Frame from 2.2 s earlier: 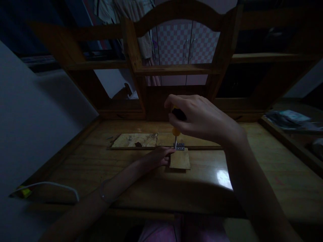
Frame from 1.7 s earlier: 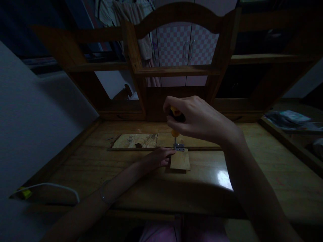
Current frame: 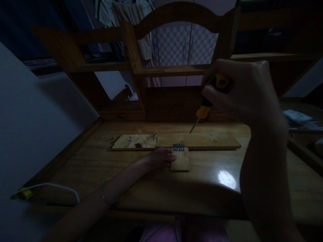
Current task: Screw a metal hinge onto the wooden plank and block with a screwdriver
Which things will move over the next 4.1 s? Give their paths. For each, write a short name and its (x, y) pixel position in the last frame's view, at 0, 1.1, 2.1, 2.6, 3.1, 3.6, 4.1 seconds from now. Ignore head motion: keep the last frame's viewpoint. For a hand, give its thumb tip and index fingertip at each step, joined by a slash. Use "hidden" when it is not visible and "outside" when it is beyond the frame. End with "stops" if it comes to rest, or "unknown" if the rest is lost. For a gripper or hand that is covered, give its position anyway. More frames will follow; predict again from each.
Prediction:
yellow and black screwdriver: (205, 108) (226, 63) (193, 139) stops
left hand: (179, 158)/(180, 156) (180, 159)/(182, 154) (179, 159)/(179, 155) (178, 159)/(180, 155) (166, 157)/(165, 159) (109, 139)/(108, 137) (111, 135)/(111, 136)
right hand: (208, 87)/(204, 85) (228, 90)/(219, 92) (189, 152)/(190, 147) (186, 153)/(190, 149) stops

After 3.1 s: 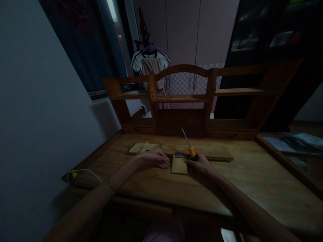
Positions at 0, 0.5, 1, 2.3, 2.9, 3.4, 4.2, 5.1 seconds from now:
left hand: (168, 160)/(168, 163) (127, 145)/(126, 144) (129, 143)/(129, 143) (183, 152)/(185, 150) (183, 153)/(185, 152) (183, 154)/(186, 153) (183, 157)/(189, 155) (186, 158)/(189, 157)

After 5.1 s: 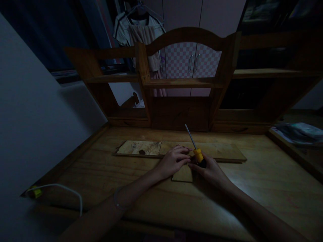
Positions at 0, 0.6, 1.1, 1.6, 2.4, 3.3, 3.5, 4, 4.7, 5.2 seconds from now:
yellow and black screwdriver: (197, 151) (197, 151) (198, 150) (198, 151) (198, 151) (198, 151) (198, 150) (199, 148) (219, 140) (192, 132)
left hand: (191, 161)/(194, 160) (191, 160)/(195, 157) (189, 160)/(187, 156) (187, 159)/(189, 159) (186, 154)/(185, 150) (186, 153)/(186, 149) (179, 144)/(175, 155) (175, 167)/(172, 168) (182, 168)/(180, 166) (180, 166)/(179, 167)
right hand: (190, 163)/(191, 157) (190, 163)/(192, 158) (191, 163)/(193, 159) (190, 164)/(193, 160) (190, 164)/(194, 161) (191, 164)/(194, 160) (191, 163)/(194, 160) (197, 156)/(199, 154) (221, 131)/(218, 107) (190, 130)/(192, 115)

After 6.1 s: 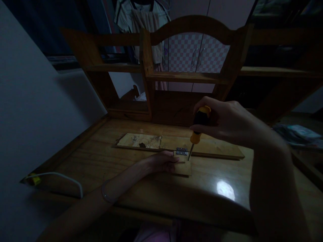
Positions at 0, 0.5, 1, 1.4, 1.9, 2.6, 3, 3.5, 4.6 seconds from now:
left hand: (181, 160)/(181, 160) (180, 160)/(180, 160) (181, 159)/(181, 160) (181, 160)/(180, 162) (181, 159)/(181, 161) (182, 153)/(184, 156) (181, 153)/(184, 156) unknown
right hand: (194, 128)/(197, 115) (192, 126)/(195, 113) (188, 125)/(194, 114) (193, 124)/(189, 116) (192, 124)/(192, 118) (196, 125)/(192, 120) (195, 123)/(191, 121) (199, 124)/(192, 121) (197, 121)/(198, 122)

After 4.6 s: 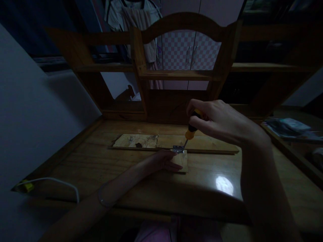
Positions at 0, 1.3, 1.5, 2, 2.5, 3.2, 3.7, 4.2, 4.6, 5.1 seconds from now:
left hand: (177, 155)/(179, 155) (174, 149)/(179, 153) (173, 149)/(176, 153) unknown
right hand: (189, 119)/(192, 119) (187, 123)/(183, 120) (187, 124)/(182, 119) (188, 124)/(182, 117) (188, 124)/(183, 116) (187, 123)/(182, 117) (185, 118)/(181, 112) (190, 123)/(185, 115) (186, 118)/(187, 114) (188, 122)/(184, 116)

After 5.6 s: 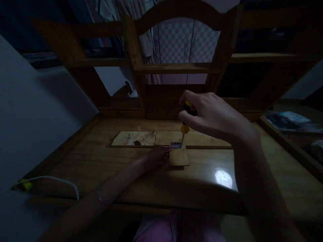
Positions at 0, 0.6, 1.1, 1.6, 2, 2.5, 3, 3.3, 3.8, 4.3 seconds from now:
left hand: (175, 147)/(176, 153) (174, 147)/(175, 152) (174, 148)/(175, 152) (175, 149)/(173, 155) (174, 149)/(174, 154) (169, 143)/(169, 150) (170, 145)/(171, 151) (168, 147)/(172, 152) stops
right hand: (182, 112)/(183, 109) (183, 111)/(183, 109) (183, 114)/(187, 106) (182, 113)/(180, 109) (180, 112)/(182, 108) (183, 113)/(181, 103) (183, 111)/(183, 102) stops

